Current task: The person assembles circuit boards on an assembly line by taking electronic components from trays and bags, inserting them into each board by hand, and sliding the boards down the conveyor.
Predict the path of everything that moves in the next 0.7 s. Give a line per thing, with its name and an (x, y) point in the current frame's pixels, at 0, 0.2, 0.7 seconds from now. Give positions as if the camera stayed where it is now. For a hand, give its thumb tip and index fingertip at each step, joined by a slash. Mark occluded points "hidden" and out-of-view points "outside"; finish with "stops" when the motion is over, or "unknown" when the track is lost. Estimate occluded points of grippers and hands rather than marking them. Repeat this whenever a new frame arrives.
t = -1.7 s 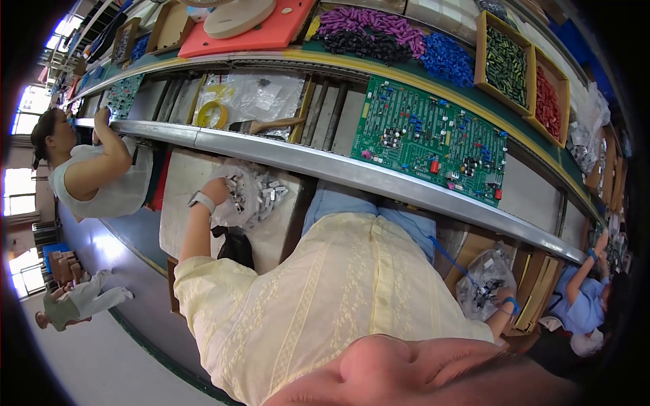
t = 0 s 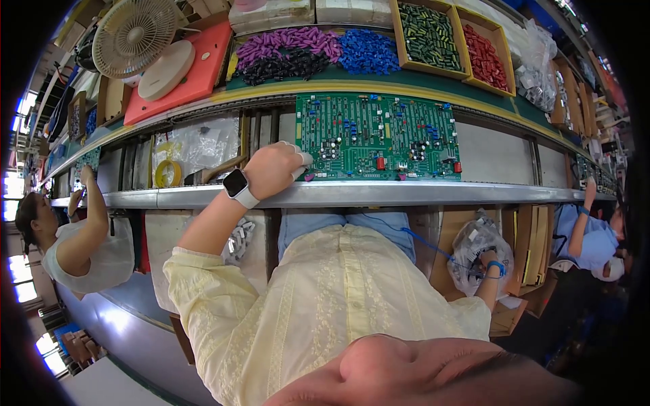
left hand: (300, 171)/(306, 164) (302, 170)/(309, 165) (310, 110)/(316, 90)
right hand: (480, 257)/(479, 260) (486, 253)/(485, 251) (468, 201)/(464, 178)

